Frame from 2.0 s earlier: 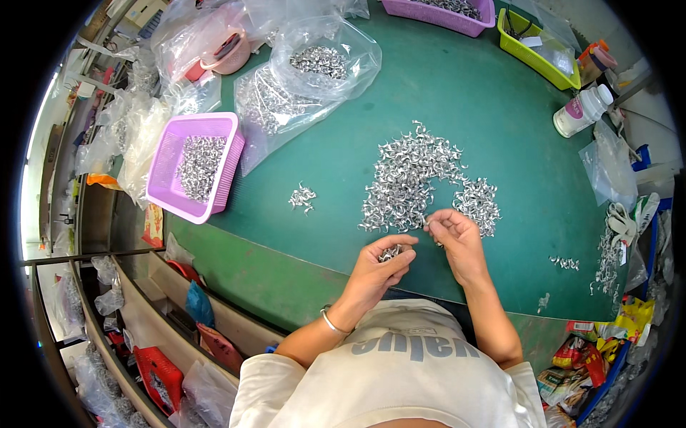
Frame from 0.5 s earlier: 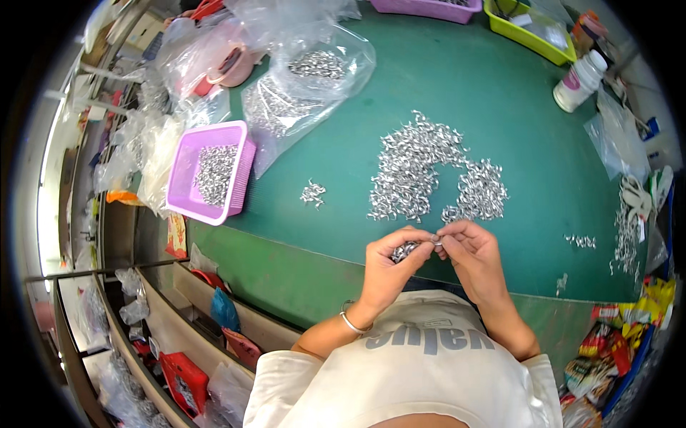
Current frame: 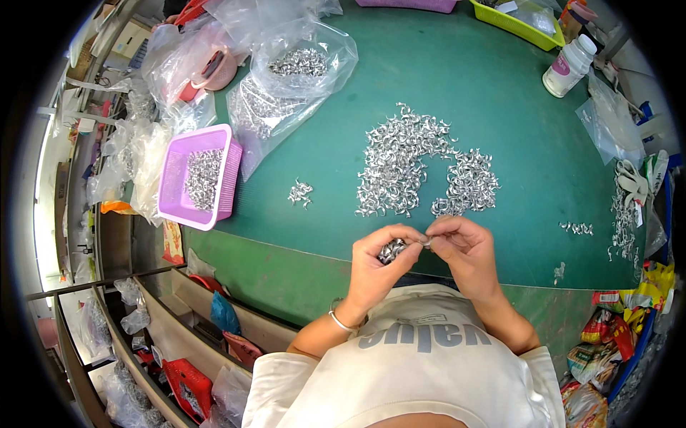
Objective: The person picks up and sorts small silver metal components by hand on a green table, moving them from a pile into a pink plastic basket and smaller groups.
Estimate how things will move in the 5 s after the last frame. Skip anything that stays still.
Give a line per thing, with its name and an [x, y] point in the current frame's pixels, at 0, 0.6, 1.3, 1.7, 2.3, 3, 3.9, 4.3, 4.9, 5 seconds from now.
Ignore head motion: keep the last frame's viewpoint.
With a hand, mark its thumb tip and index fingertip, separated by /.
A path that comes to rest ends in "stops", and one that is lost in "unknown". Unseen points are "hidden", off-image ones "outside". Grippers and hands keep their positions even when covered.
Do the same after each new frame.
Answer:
small curved silver metal part: hidden hidden hidden hidden hidden hidden [423, 207] [422, 235] [426, 253] [427, 253]
left hand: [417, 247]/[420, 239] [385, 230]/[392, 250] [416, 239]/[419, 231] [413, 240]/[421, 231] [412, 252]/[414, 242] [407, 240]/[413, 252] [401, 228]/[411, 235] [415, 239]/[416, 229] [416, 259]/[416, 250] [417, 261]/[416, 254]
right hand: [434, 241]/[428, 232] [419, 210]/[422, 199] [422, 229]/[416, 222] [421, 248]/[422, 234] [426, 254]/[430, 246] [425, 246]/[427, 245] [430, 212]/[433, 204] [429, 238]/[428, 228] [431, 257]/[431, 246] [430, 257]/[429, 245]

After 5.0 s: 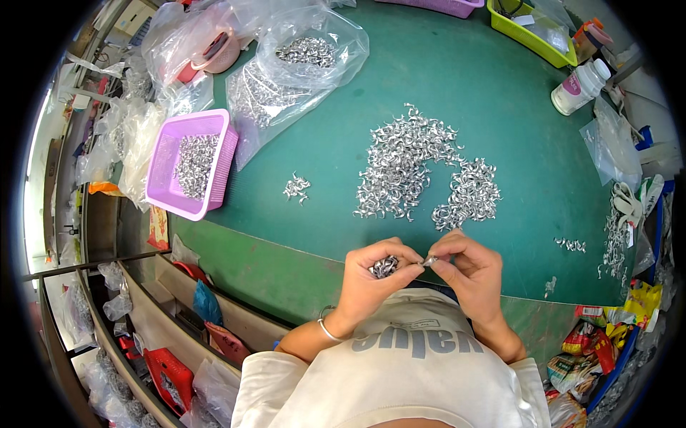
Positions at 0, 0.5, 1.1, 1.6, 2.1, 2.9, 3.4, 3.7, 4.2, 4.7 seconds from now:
handful of small silver metal parts: [384, 266] [384, 281] [385, 273] [384, 269] [383, 267] [392, 261] [419, 271] [433, 277] [440, 280] [412, 241]
small curved silver metal part: [428, 261] [427, 267] [424, 259] [423, 258] [421, 256] [429, 255] [455, 262] [466, 267] [472, 268] [447, 229]
left hand: [417, 269]/[417, 261] [422, 278]/[419, 269] [417, 274]/[421, 263] [413, 266]/[419, 260] [413, 263]/[418, 258] [419, 256]/[426, 251] [447, 265]/[454, 257] [462, 274]/[464, 262] [468, 276]/[468, 265] [444, 240]/[443, 230]
right hand: [431, 266]/[431, 253] [430, 268]/[428, 260] [426, 260]/[422, 252] [426, 260]/[422, 251] [424, 257]/[420, 248] [435, 260]/[434, 248] [460, 269]/[461, 257] [470, 272]/[471, 261] [472, 272]/[472, 260] [456, 237]/[457, 231]

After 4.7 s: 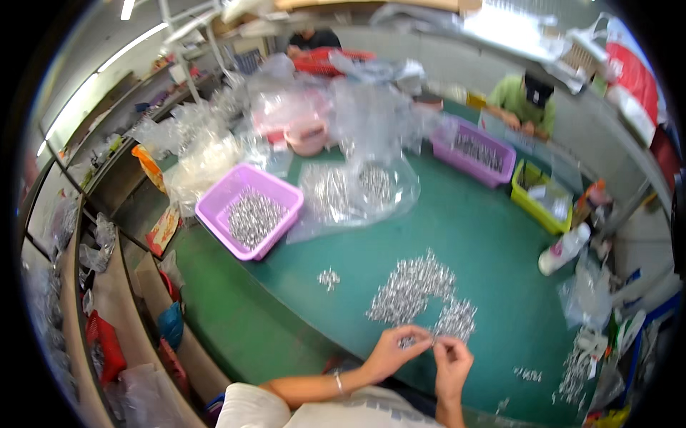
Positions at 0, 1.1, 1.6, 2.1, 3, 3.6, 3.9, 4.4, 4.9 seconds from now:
handful of small silver metal parts: [407, 342] [407, 330] [407, 342] [410, 346] [414, 359] [381, 329] [323, 290] [322, 286] [367, 324]
small curved silver metal part: [434, 340] [439, 335] [443, 345] [448, 348] [453, 360] [411, 327] hidden hidden hidden
left hand: [431, 346]/[432, 341] [430, 341]/[435, 332] [432, 354]/[437, 344] [435, 355]/[442, 345] [436, 369]/[445, 361] [401, 332]/[403, 328] [339, 291]/[339, 288] [332, 282]/[334, 277] [374, 305]/[377, 319]
right hand: [438, 348]/[441, 344] [439, 337]/[441, 327] [441, 348]/[444, 339] [447, 351]/[451, 339] [449, 362]/[454, 352] unknown

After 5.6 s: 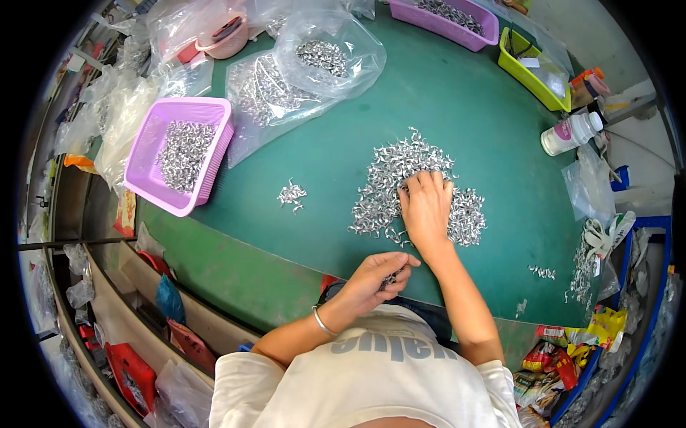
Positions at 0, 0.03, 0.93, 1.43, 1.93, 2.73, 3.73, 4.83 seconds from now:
handful of small silver metal parts: [390, 278] [390, 278] [385, 266] [384, 277] [302, 224] [382, 258] [383, 284] [381, 274]
small curved silver metal part: hidden hidden [421, 261] [423, 273] [328, 209] [299, 170] stops
small curved silver metal part: hidden hidden hidden hidden hidden [416, 255] [423, 279] [418, 275]
left hand: [403, 254]/[415, 265] [402, 254]/[415, 265] [411, 264]/[416, 257] [415, 279]/[418, 266] [321, 214]/[320, 209] [408, 259]/[409, 255] [419, 290]/[420, 276] [408, 276]/[409, 275]
right hand: [405, 190]/[409, 186] [405, 190]/[409, 187] [423, 269]/[429, 257] [427, 278]/[430, 270] [442, 243]/[444, 234] [425, 265]/[425, 255] [425, 277]/[419, 271] [417, 276]/[415, 272]

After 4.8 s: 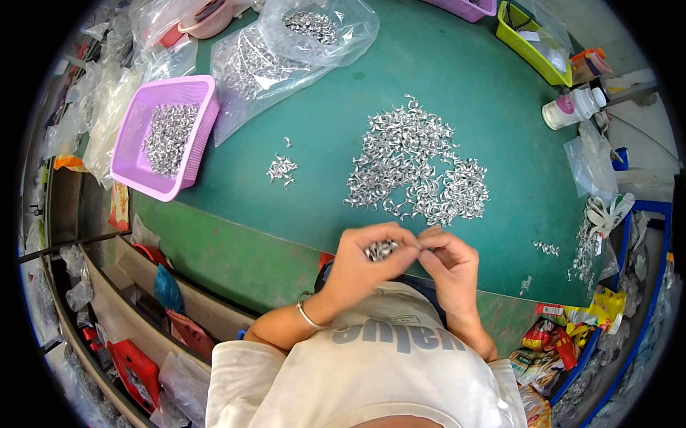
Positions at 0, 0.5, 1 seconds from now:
handful of small silver metal parts: [379, 250] [382, 257] [382, 231]
left hand: [409, 252]/[410, 251] [387, 239]/[391, 247] [410, 230]/[414, 227]
right hand: [419, 252]/[416, 248] [438, 177]/[442, 175] [429, 234]/[432, 226]

